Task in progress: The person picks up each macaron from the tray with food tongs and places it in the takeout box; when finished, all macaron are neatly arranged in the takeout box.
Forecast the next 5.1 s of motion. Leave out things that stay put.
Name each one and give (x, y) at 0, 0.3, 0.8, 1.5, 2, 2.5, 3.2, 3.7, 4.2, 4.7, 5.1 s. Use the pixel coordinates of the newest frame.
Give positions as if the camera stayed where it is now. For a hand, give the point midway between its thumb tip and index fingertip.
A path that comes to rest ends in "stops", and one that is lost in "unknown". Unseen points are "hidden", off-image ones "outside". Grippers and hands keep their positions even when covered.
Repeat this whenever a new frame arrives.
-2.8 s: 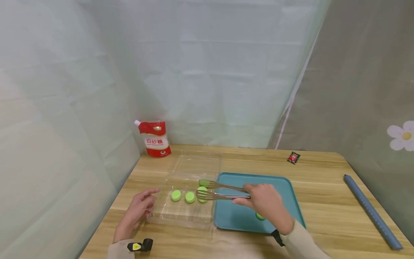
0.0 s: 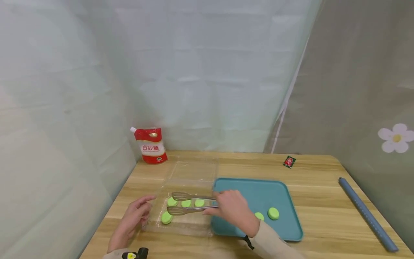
metal food tongs: (201, 203) (210, 202) (228, 205) (258, 210) (272, 219) (280, 224) (281, 226) (276, 222) (267, 216) (258, 210) (249, 207)
green macaron: (259, 217) (259, 217) (259, 217) (259, 217) (259, 217) (259, 217) (258, 217) (252, 214) (242, 210) (232, 206) (222, 204)
right hand: (205, 212) (213, 213) (230, 215) (258, 223) (274, 232) (284, 238) (285, 240) (280, 234) (269, 227) (262, 222) (253, 218)

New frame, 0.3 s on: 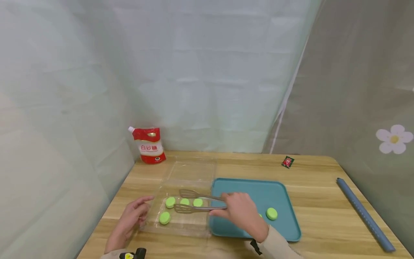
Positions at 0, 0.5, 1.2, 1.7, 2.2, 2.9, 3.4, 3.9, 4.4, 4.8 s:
metal food tongs: (209, 203) (227, 205) (256, 211) (271, 220) (278, 224) (280, 226) (275, 222) (265, 217) (257, 211) (247, 207)
green macaron: (259, 217) (259, 217) (259, 217) (259, 217) (259, 217) (256, 218) (250, 215) (240, 211) (231, 207) (221, 204)
right hand: (211, 213) (228, 216) (256, 223) (273, 232) (282, 238) (283, 240) (278, 234) (268, 228) (260, 222) (252, 219)

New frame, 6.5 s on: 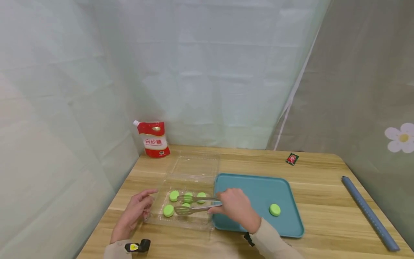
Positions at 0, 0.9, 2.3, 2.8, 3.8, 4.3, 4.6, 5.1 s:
metal food tongs: (207, 204) (205, 206) (232, 204) (256, 210) (302, 220) (303, 223) (303, 222) (298, 219)
right hand: (209, 212) (207, 215) (234, 217) (257, 224) (304, 235) (304, 237) (304, 237) (301, 233)

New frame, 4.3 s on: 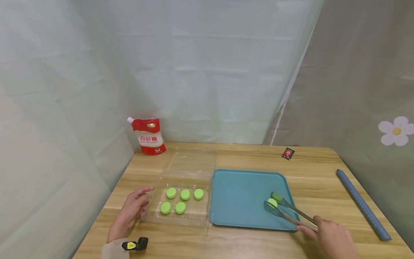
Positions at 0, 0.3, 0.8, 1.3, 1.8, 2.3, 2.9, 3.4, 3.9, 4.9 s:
metal food tongs: (299, 217) (299, 216) (295, 213) (289, 209) (278, 202) (269, 198) (248, 195) (228, 195) (217, 199) (215, 200)
green macaron: (272, 204) (272, 203) (268, 200) (261, 195) (250, 190) (239, 188) (219, 188) (201, 194) (196, 204) (196, 208)
right hand: (300, 230) (301, 231) (297, 227) (290, 223) (281, 216) (270, 211) (251, 207) (232, 206) (221, 207) (218, 207)

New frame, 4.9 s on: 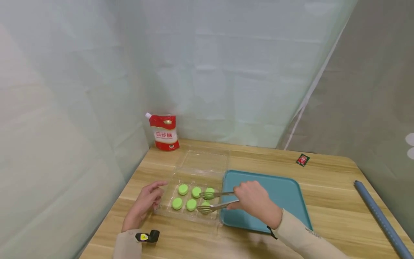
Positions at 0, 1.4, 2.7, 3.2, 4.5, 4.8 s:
metal food tongs: (226, 200) (249, 191) (321, 194) (344, 207) (347, 212) (347, 214)
right hand: (228, 208) (243, 196) (315, 204) (338, 216) (339, 223) (336, 224)

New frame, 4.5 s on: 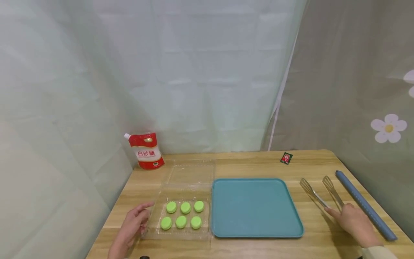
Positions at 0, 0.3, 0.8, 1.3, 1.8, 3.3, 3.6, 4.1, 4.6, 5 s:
right hand: (328, 215) (325, 216) (327, 218) (316, 200) (291, 179) (218, 171) (210, 176) (206, 178) (206, 176) (209, 170)

